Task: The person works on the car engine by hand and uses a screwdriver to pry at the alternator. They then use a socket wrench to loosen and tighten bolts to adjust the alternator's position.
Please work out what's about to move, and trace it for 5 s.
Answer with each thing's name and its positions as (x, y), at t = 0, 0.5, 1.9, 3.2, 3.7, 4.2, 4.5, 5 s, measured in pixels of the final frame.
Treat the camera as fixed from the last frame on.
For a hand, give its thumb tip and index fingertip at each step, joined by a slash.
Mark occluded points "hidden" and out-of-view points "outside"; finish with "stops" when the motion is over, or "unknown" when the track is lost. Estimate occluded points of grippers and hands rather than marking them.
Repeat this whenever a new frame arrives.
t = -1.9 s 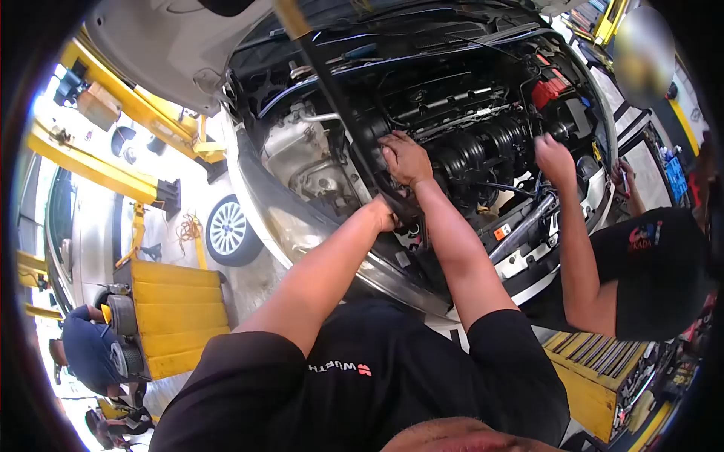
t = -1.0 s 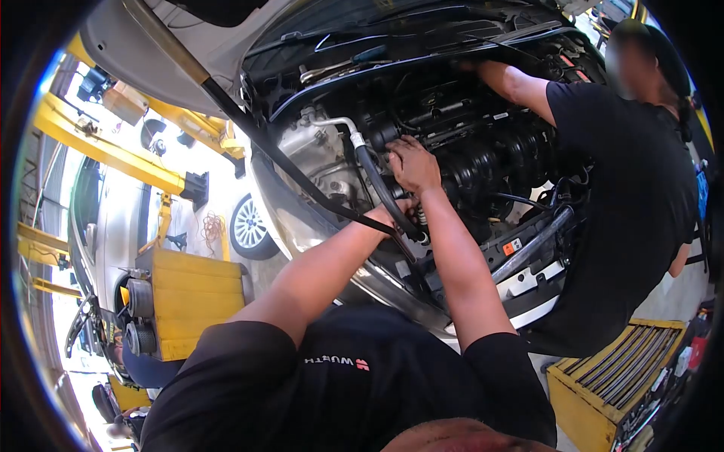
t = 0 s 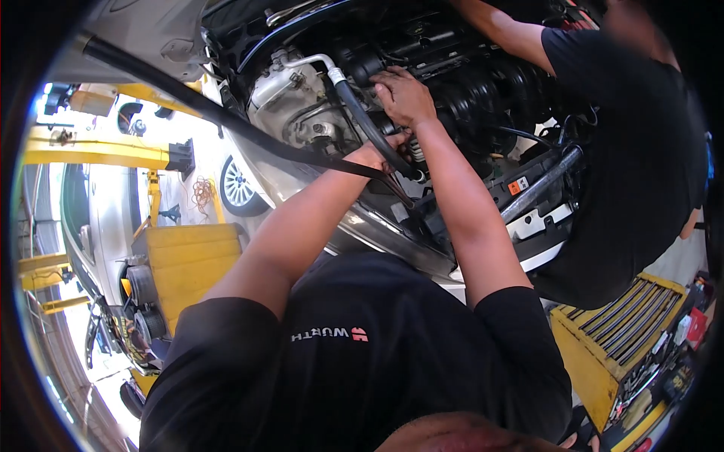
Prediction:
silver alternator: (407, 145) (404, 144) (402, 139) (394, 136) (412, 123) (405, 135) (413, 140) (394, 129)
left hand: (409, 135)/(411, 141) (410, 131)/(416, 142) (402, 125)/(411, 134) (372, 117)/(373, 115) (403, 118)/(408, 99) (410, 115)/(417, 71) (418, 108)/(422, 75) (391, 74)/(394, 49)
right hand: (379, 88)/(375, 79) (379, 87)/(374, 79) (377, 83)/(373, 78) (405, 120)/(412, 113) (406, 138)/(420, 140) (399, 141)/(414, 141) (415, 145)/(420, 151) (400, 137)/(413, 136)

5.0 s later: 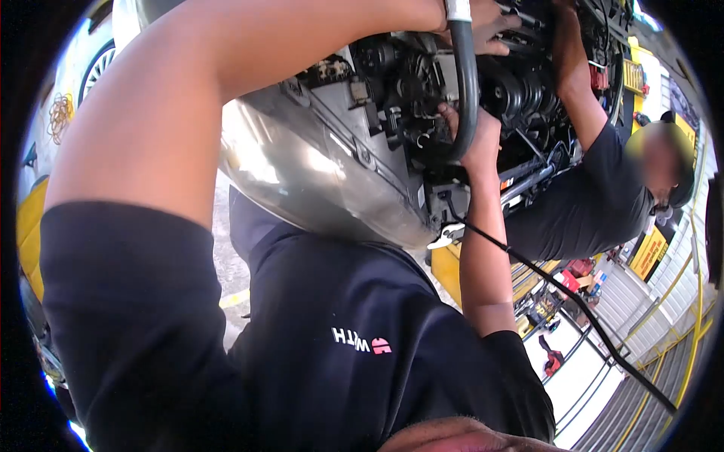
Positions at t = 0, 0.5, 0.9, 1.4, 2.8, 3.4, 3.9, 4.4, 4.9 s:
silver alternator: (439, 88) (438, 86) (438, 85) (446, 84) (450, 73) (445, 74) (443, 67) (448, 67) (442, 58)
left hand: (504, 49)/(514, 17) (476, 11)/outside (481, 8)/outside (443, 18)/outside unknown
right hand: (451, 109)/(456, 108) (448, 109)/(453, 112) (446, 110)/(438, 112) (453, 106)/(447, 119) (455, 102)/(451, 115) (460, 99)/(437, 113) (455, 101)/(443, 115) (463, 114)/(454, 124) (450, 103)/(448, 108)

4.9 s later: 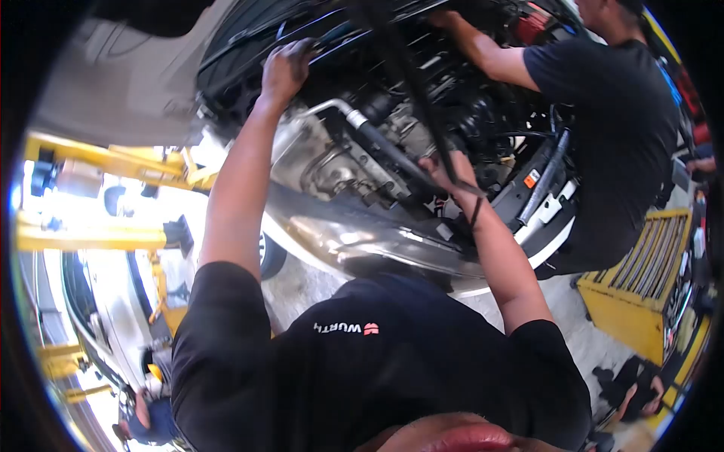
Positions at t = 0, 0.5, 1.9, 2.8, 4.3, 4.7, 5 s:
small metal socket: (301, 52) (229, 64) (286, 145) hidden (329, 76) stops
long metal bolt: hidden hidden (464, 152) (455, 161) (446, 141) hidden hidden
left hand: (310, 52)/(312, 40) (238, 71)/(231, 56) (292, 150)/(293, 140) (316, 52)/(317, 43) (334, 70)/(333, 65) stops
right hand: (420, 162)/(433, 164) (441, 145)/(445, 162) (491, 159)/(487, 159) (468, 181)/(471, 172) (443, 141)/(445, 158) (436, 143)/(446, 150) (445, 138)/(433, 157)

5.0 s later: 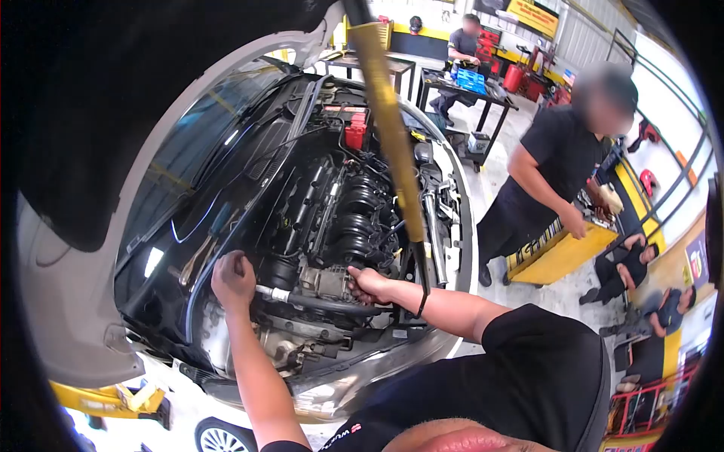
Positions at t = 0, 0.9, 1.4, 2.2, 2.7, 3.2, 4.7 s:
small metal socket: (239, 267) (239, 265) hidden hidden hidden hidden (242, 388)
left hand: (243, 260)/(240, 255) (244, 259)/(242, 255) (262, 289)/(259, 281) (295, 342)/(288, 338) (298, 340)/(290, 339) (306, 338)/(290, 335) (253, 387)/(238, 373)
right hand: (348, 269)/(349, 290) (349, 267)/(354, 284) (347, 273)/(351, 284) (309, 276)/(309, 287) (349, 274)/(345, 282) (346, 279)/(349, 276) (348, 268)/(350, 287)

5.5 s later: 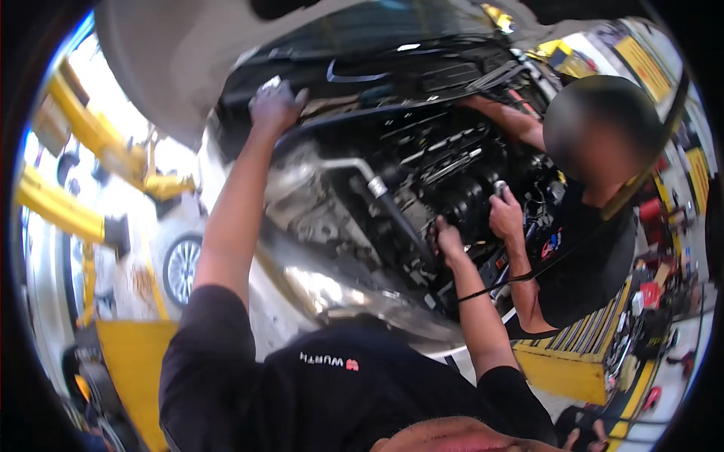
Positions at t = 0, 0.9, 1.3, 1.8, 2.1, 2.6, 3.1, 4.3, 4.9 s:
ratchet wrench with blue handle: (339, 103) (333, 97) (311, 117) (376, 257) (399, 287) (471, 338) (530, 292) (438, 243) (464, 216)
left hand: (302, 92)/(282, 89) (291, 73)/(283, 78) (255, 99)/(252, 106) (324, 192)/(337, 200) (359, 233)/(369, 231) (409, 287)/(417, 276) (407, 237)/(413, 223) (435, 227)/(441, 224) (435, 232)/(434, 227)
right hand: (439, 216)/(431, 233) (494, 293)/(487, 297) (483, 326)/(474, 336) (348, 283)/(370, 243) (380, 294)/(383, 289) (461, 353)/(462, 347) (511, 290)/(513, 292) (434, 242)/(442, 235) (439, 224)/(447, 225)

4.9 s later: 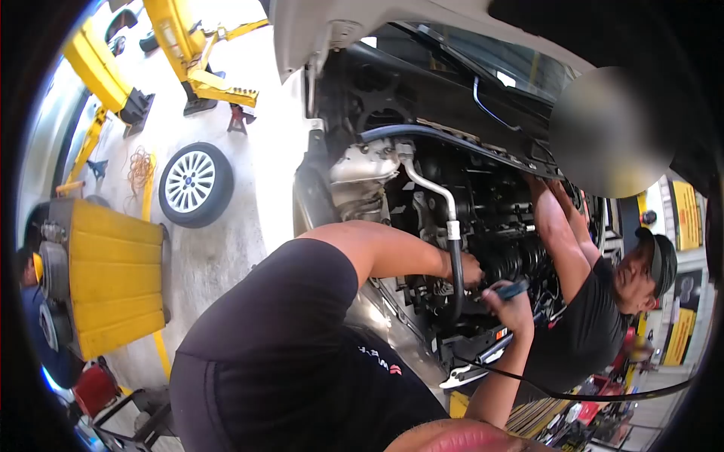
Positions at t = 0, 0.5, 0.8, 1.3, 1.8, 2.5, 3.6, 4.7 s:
ratchet wrench with blue handle: (505, 293) (517, 284) (508, 291) (504, 295) (500, 290) (488, 293) (514, 291) (519, 290)
left hand: (467, 286)/(468, 279) (469, 285)/(471, 279) (467, 286)/(471, 279) (474, 282)/(473, 278) (467, 284)/(473, 281) (465, 286)/(472, 281) (434, 295)/(441, 284) (233, 318)/(250, 297)
right hand: (487, 293)/(490, 295) (486, 303)/(496, 287) (486, 303)/(486, 289) (487, 304)/(481, 291) (485, 300)/(482, 288) stops

